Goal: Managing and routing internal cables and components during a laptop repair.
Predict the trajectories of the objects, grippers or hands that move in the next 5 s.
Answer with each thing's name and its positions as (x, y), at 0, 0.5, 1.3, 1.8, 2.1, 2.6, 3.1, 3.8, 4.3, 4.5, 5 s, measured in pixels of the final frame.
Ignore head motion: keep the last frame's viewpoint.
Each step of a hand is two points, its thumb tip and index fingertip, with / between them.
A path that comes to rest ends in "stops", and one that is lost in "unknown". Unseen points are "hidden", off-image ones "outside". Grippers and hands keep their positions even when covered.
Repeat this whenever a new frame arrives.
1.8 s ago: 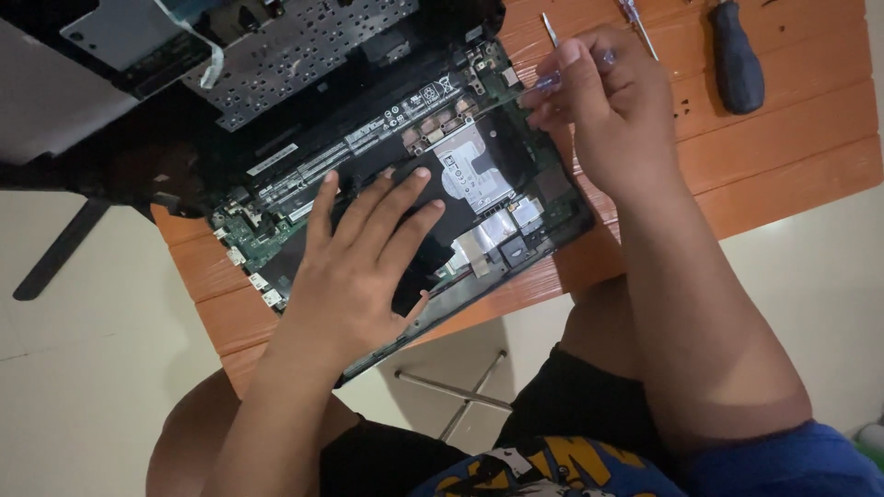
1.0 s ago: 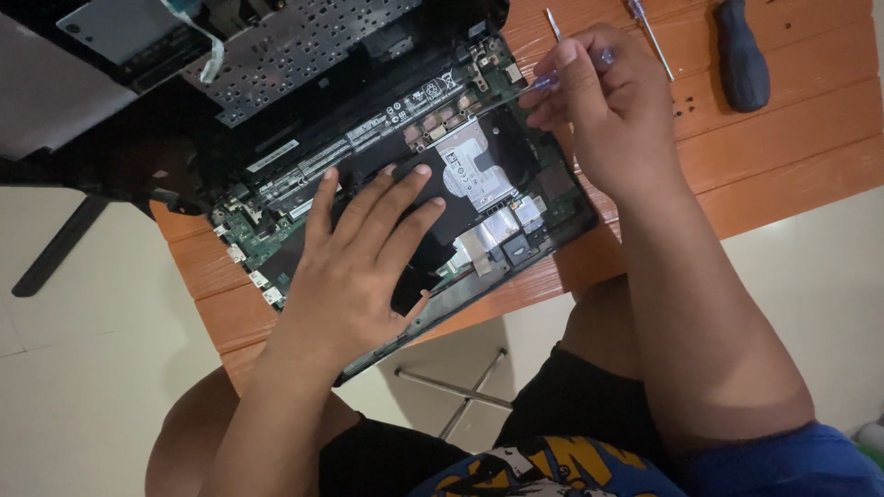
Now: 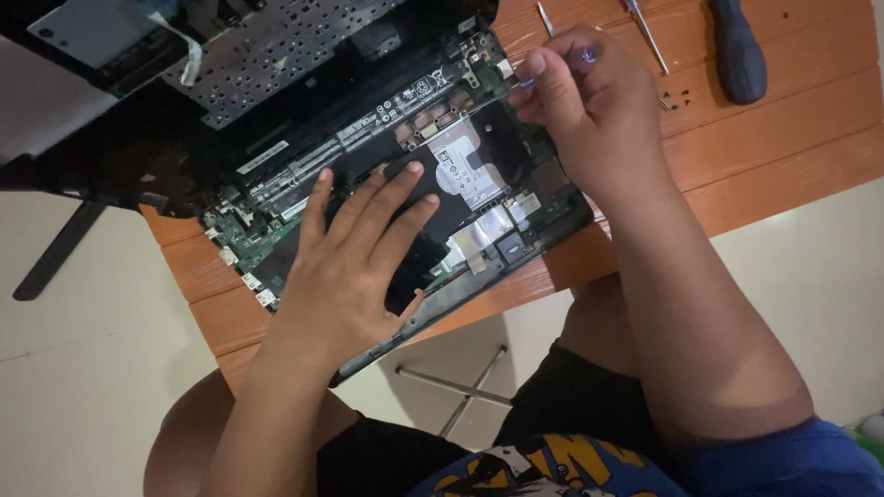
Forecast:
purple-handled screwdriver: (517, 87) (532, 75) (492, 175) (487, 176) (487, 175) (507, 159) (555, 134) (559, 149) (553, 159) (556, 157) (577, 127)
black plastic hard drive cover flap: (407, 193) (407, 193) (461, 169) stops
left hand: (433, 278)/(434, 204) (425, 281)/(433, 203) (424, 282)/(425, 218) (427, 283)/(423, 219) (428, 283)/(422, 220) (427, 283)/(423, 219) (439, 277)/(448, 213) stops
right hand: (534, 57)/(530, 69) (554, 40)/(538, 58) (479, 133)/(481, 170) (472, 144)/(475, 172) (473, 153)/(475, 168) (489, 113)/(495, 162) (562, 69)/(538, 128) (535, 110)/(548, 150) (526, 124)/(538, 163) (529, 117)/(544, 155) (554, 80)/(607, 127)

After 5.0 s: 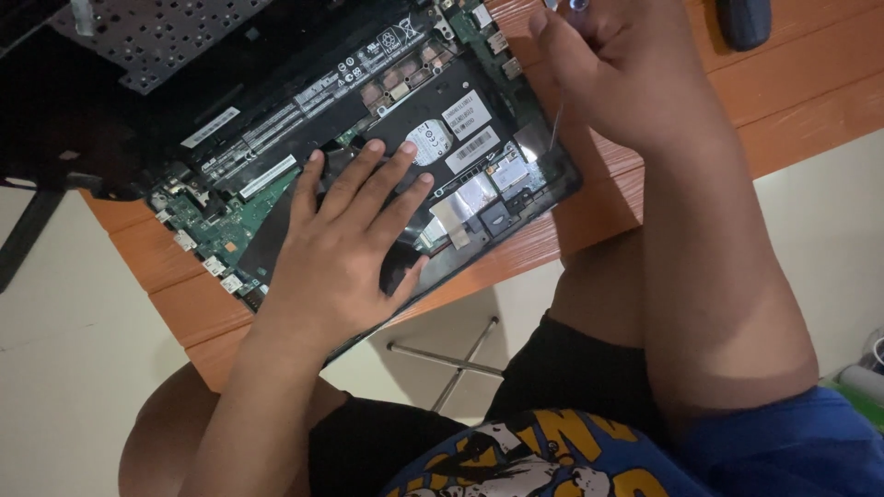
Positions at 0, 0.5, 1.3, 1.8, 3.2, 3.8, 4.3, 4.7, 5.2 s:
purple-handled screwdriver: (566, 80) (556, 86) (537, 67) (542, 110) (497, 35) (501, 57) (494, 56) outside (480, 131)
black plastic hard drive cover flap: (442, 135) (442, 135) (442, 135) (435, 137) (401, 155) (400, 155) (400, 155) (440, 136) (440, 136)
left hand: (422, 256)/(428, 184) (426, 254)/(430, 183) (424, 259)/(424, 176) (429, 254)/(416, 150) (428, 257)/(421, 161) (429, 255)/(421, 161) (427, 257)/(420, 160) (433, 255)/(399, 144) (427, 255)/(418, 186)
right hand: (539, 26)/(599, 79) (526, 34)/(592, 83) outside/(514, 71) (528, 1)/(528, 118) outside/(510, 16) (499, 30)/(496, 59) (490, 38)/(491, 61) outside (455, 92)/(469, 133)

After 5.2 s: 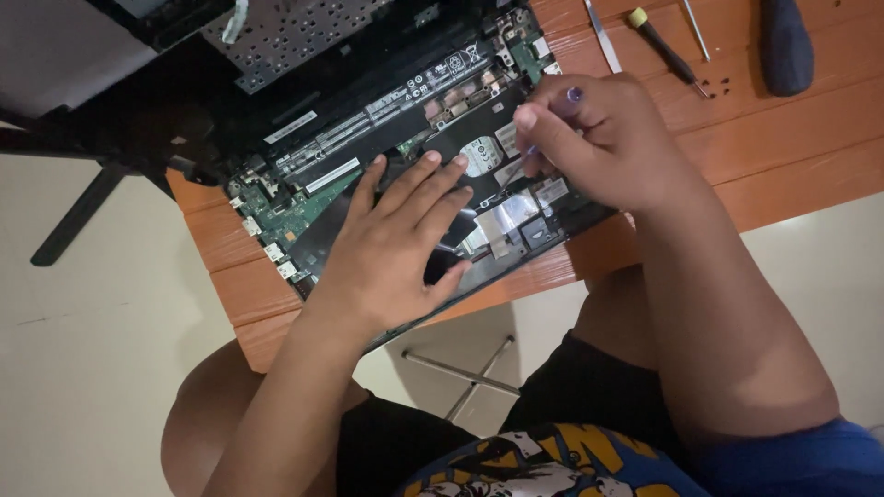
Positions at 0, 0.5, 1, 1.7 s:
purple-handled screwdriver: (533, 149) (521, 160) (639, 78) (623, 112)
right hand: (515, 112)/(522, 150) (501, 131)/(507, 156) (652, 19)/(627, 74) (623, 72)/(625, 134)

